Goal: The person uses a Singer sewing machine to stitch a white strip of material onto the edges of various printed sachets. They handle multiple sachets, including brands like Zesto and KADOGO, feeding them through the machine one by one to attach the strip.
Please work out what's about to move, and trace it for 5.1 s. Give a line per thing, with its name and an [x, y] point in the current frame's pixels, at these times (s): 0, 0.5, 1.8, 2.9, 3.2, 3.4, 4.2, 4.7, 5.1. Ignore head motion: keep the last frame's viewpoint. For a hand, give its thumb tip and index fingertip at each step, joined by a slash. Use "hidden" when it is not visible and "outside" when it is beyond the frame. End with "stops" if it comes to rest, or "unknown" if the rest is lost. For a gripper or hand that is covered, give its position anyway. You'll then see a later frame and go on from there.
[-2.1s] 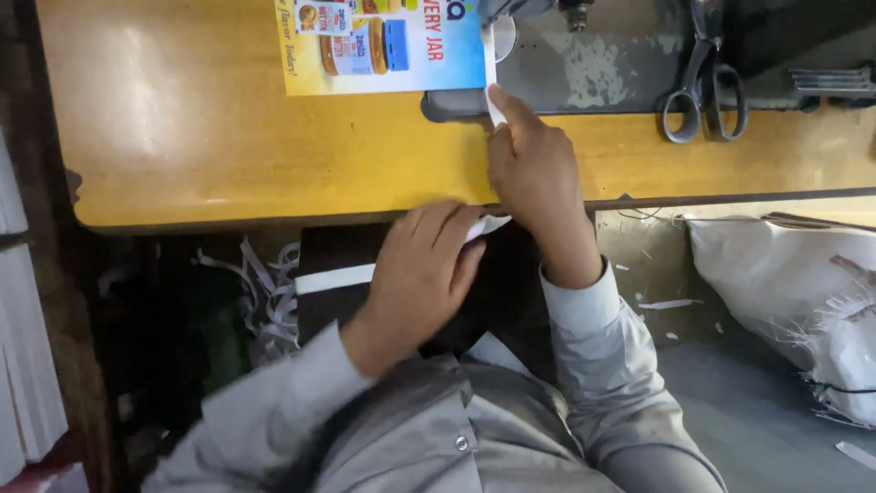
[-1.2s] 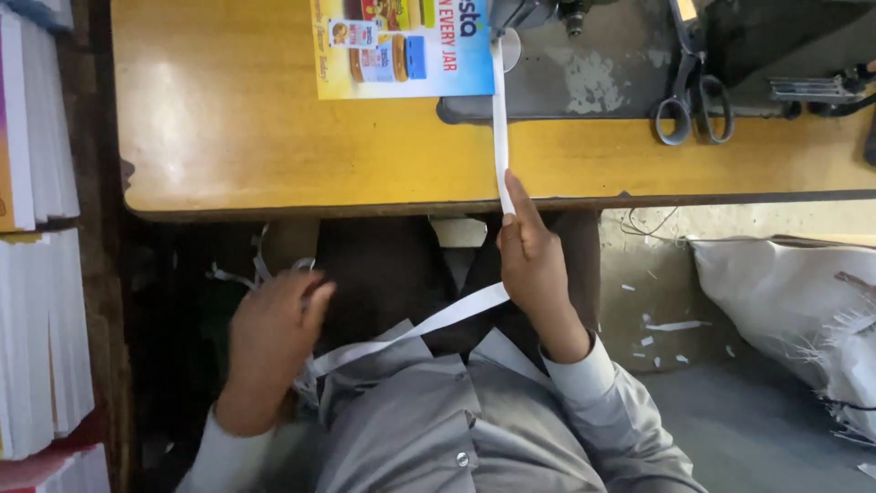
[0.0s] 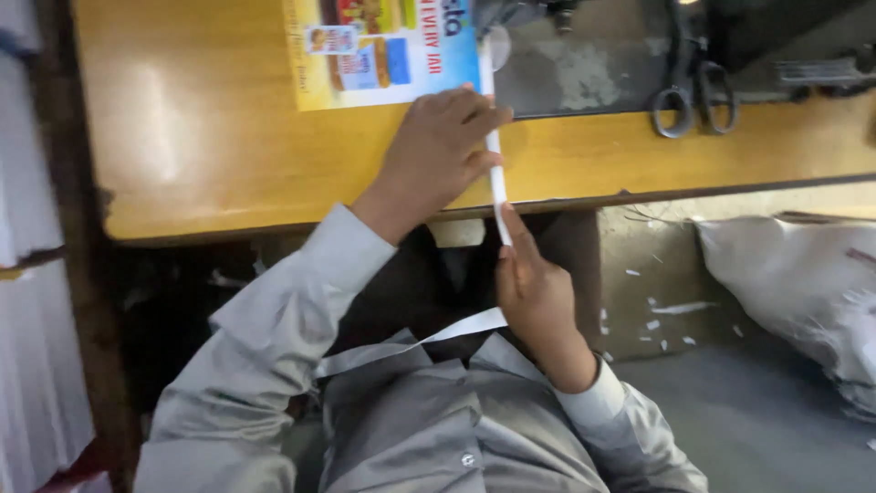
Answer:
purple and orange KADOGO printed sheet: hidden hidden hidden outside outside outside [394, 178] [407, 185] [407, 173]
left hand: [501, 162]/[508, 117] [516, 160]/[514, 121] [512, 158]/[496, 125] [15, 203]/outside outside outside [527, 255]/[487, 223] [493, 198]/[478, 177] [495, 179]/[484, 143]
right hand: [506, 255]/[509, 212] [519, 261]/[519, 211] [505, 238]/[500, 193] [503, 256]/[504, 217] [501, 260]/[501, 222] [504, 259]/[506, 221] [517, 249]/[506, 212] [513, 253]/[511, 213] [514, 254]/[514, 210]

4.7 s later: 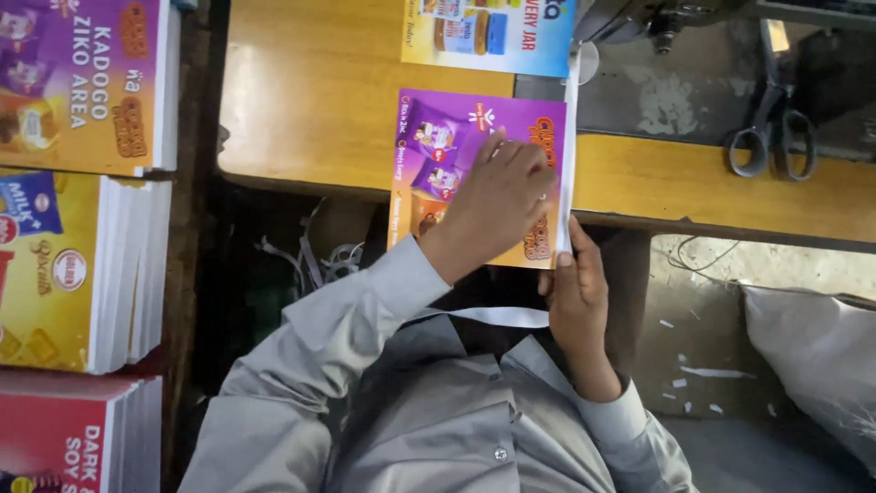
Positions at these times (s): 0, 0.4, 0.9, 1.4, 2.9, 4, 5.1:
white ribbon strip: [565, 212] [567, 205] [564, 201] [561, 204] [572, 185] [561, 197] [562, 177]
purple and orange KADOGO printed sheet: [479, 178] [482, 166] [480, 168] [476, 167] [487, 131] [480, 127] [487, 61]
left hand: [557, 201]/[547, 180] [562, 186]/[557, 151] [559, 164]/[585, 123] [568, 184]/[566, 140] [578, 145]/[578, 109] [567, 178]/[567, 136] [555, 152]/[561, 149]
right hand: [567, 256]/[571, 220] [569, 256]/[574, 217] [564, 262]/[565, 219] [557, 264]/[560, 226] [566, 250]/[576, 209] [563, 262]/[559, 220] [568, 193]/[560, 156]

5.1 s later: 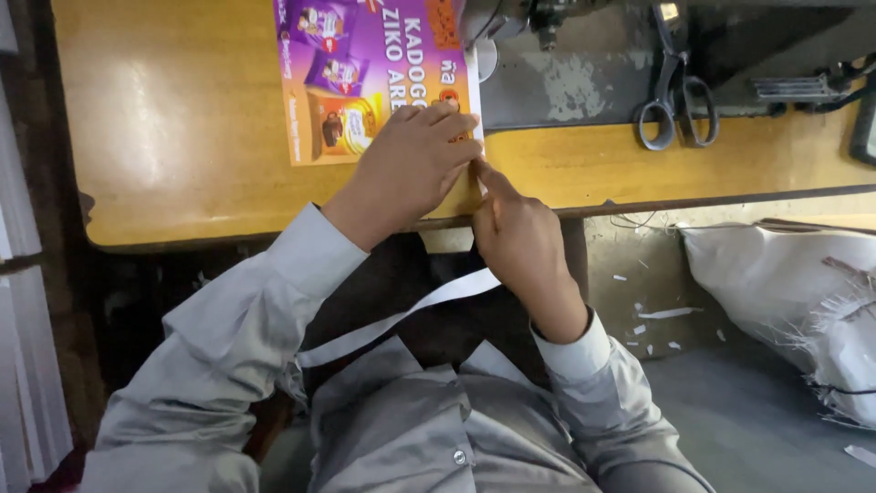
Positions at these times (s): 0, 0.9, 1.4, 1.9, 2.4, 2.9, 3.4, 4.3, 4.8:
white ribbon strip: [483, 185] [476, 125] [482, 146] [485, 164] [484, 188] [485, 204] [484, 195] [488, 187] [491, 189]
purple and orange KADOGO printed sheet: [378, 75] [368, 18] [369, 23] [368, 44] [371, 52] [372, 62] [364, 42] stops
left hand: [471, 161]/[478, 154] [456, 98]/[467, 88] [457, 117]/[477, 102] [494, 134]/[486, 107] [491, 139]/[475, 118] [494, 148]/[476, 118] [492, 163]/[488, 126] [461, 245]/[463, 204] [9, 420]/outside
right hand: [491, 203]/[477, 164] [482, 135]/[474, 104] [488, 168]/[488, 125] [504, 229]/[492, 183] [490, 247]/[492, 206] [490, 255]/[493, 212] [486, 260]/[491, 219] [498, 277]/[495, 227] [497, 275]/[493, 234]

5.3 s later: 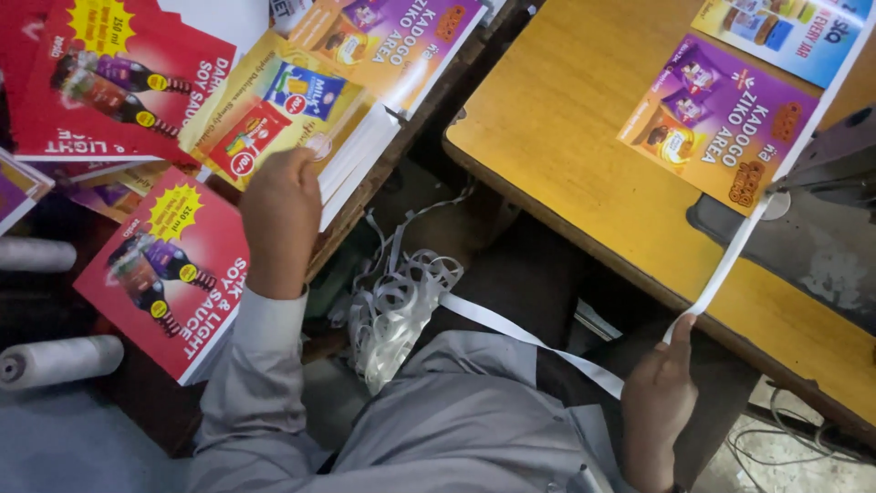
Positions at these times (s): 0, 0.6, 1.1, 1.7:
white ribbon strip: [714, 283] [699, 301] [724, 284] [702, 311]
yellow biscuits printed sheet: [274, 120] [597, 202] [650, 244] [652, 246]
left hand: [312, 161]/[311, 157] [634, 269]/[639, 261] [727, 353]/[697, 327] [710, 278]/[723, 263]
right hand: [665, 350]/[688, 319] [669, 354]/[695, 322] [699, 352]/[693, 320] [682, 351]/[698, 325]

